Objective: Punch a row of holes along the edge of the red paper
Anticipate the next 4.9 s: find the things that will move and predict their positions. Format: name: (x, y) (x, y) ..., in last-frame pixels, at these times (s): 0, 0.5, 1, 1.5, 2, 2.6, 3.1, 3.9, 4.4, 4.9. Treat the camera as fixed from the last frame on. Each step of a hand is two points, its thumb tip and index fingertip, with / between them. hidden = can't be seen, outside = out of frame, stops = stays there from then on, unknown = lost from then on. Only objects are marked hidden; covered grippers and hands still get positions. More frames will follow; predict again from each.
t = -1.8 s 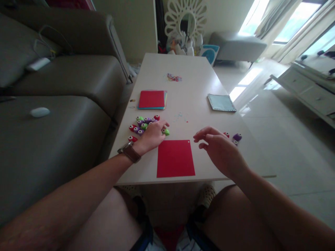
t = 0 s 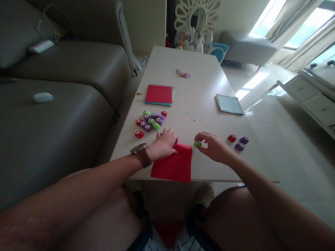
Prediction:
green craft punch: (198, 144) (198, 146) (196, 147) (196, 147) (196, 147) (194, 149) (192, 148) (193, 148) (200, 144) (209, 142)
left hand: (175, 150)/(175, 144) (174, 151)/(178, 143) (175, 152)/(178, 144) (175, 152)/(177, 144) (174, 152)/(177, 145) (181, 156)/(184, 149) (182, 159)/(187, 147) (179, 158)/(190, 146) (179, 159)/(186, 142) (179, 159)/(186, 147)
right hand: (201, 147)/(196, 144) (199, 148)/(197, 145) (196, 150)/(197, 146) (196, 150)/(197, 147) (195, 151)/(196, 147) (193, 146)/(195, 147) (192, 146)/(193, 148) (190, 147)/(192, 146) (200, 142)/(202, 142) (211, 144)/(208, 142)

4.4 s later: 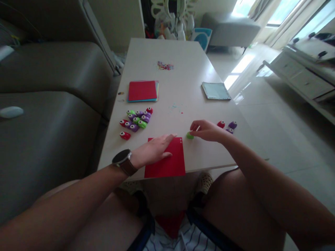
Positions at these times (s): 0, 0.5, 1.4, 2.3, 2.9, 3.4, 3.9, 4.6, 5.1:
green craft punch: (190, 135) (199, 132) (219, 129) stops
left hand: (170, 154)/(176, 136) (170, 154)/(177, 141) (170, 154)/(177, 141) (157, 134)/(159, 131) (127, 136)/(127, 132) (129, 135)/(128, 133) (135, 129)/(136, 126) (135, 132)/(139, 130) (141, 127)/(141, 123)
right hand: (189, 134)/(191, 133) (201, 134)/(198, 133) (195, 135)/(189, 131) (199, 136)/(195, 136) (196, 138)/(192, 138) (196, 139)/(192, 139) (194, 139)/(191, 140) stops

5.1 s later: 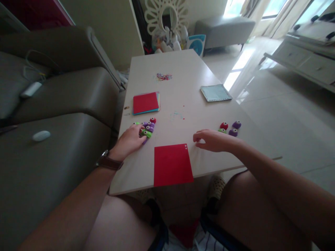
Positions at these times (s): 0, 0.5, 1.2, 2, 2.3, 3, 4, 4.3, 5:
purple craft punch: (151, 125) (151, 125) (151, 125) (157, 126) (161, 128) (175, 135) (191, 141) (191, 142) (187, 144)
left hand: (147, 137)/(146, 133) (147, 137)/(147, 134) (134, 130)/(131, 126) (156, 135)/(158, 126) (160, 138)/(162, 127) (173, 150)/(173, 142) (170, 152)/(171, 148) (170, 152)/(171, 147) (169, 149)/(172, 148)
right hand: (197, 144)/(196, 145) (197, 145)/(195, 146) (197, 145)/(195, 146) (196, 146)/(195, 146) (196, 146)/(194, 146) (187, 148)/(173, 138) (191, 141)/(189, 141) (191, 142)/(189, 142) (188, 144)/(186, 146)

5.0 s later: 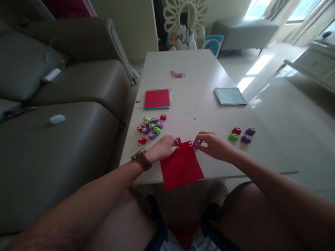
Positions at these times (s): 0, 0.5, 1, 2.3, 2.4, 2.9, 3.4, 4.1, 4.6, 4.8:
left hand: (177, 147)/(181, 147) (177, 147)/(181, 146) (176, 146)/(181, 146) (176, 146)/(181, 144) (176, 146)/(181, 144) (178, 146)/(182, 143) (182, 153)/(182, 148) (182, 160)/(184, 151) stops

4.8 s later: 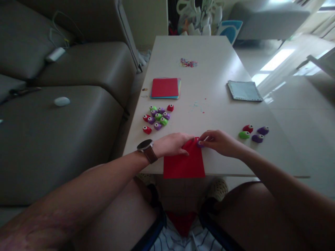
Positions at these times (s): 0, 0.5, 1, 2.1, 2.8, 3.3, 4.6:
purple craft punch: (201, 144) (201, 144) (201, 144) (214, 138) (217, 141) (220, 140) hidden
left hand: (188, 154)/(191, 146) (187, 153)/(200, 140) (186, 153)/(199, 142) (186, 153)/(194, 143) stops
right hand: (199, 143)/(198, 145) (198, 143)/(200, 143) (198, 143)/(199, 142) (210, 140)/(205, 138) (210, 146)/(203, 138) (215, 141)/(210, 138) (211, 124)/(205, 113)

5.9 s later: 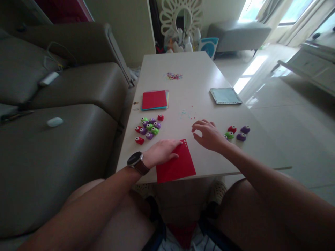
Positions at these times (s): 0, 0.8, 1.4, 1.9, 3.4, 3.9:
purple craft punch: (157, 125) (157, 125) (157, 125) (157, 126) (185, 142) (192, 136)
left hand: (177, 156)/(183, 145) (154, 127)/(157, 122) (144, 123)/(144, 124) (156, 125)/(157, 124) (188, 143)/(183, 141) (173, 147)/(172, 139)
right hand: (195, 134)/(193, 135) (192, 142)/(188, 144) (189, 152)/(188, 156) (192, 143)/(189, 146) (184, 145)/(183, 143) (193, 139)/(189, 138)

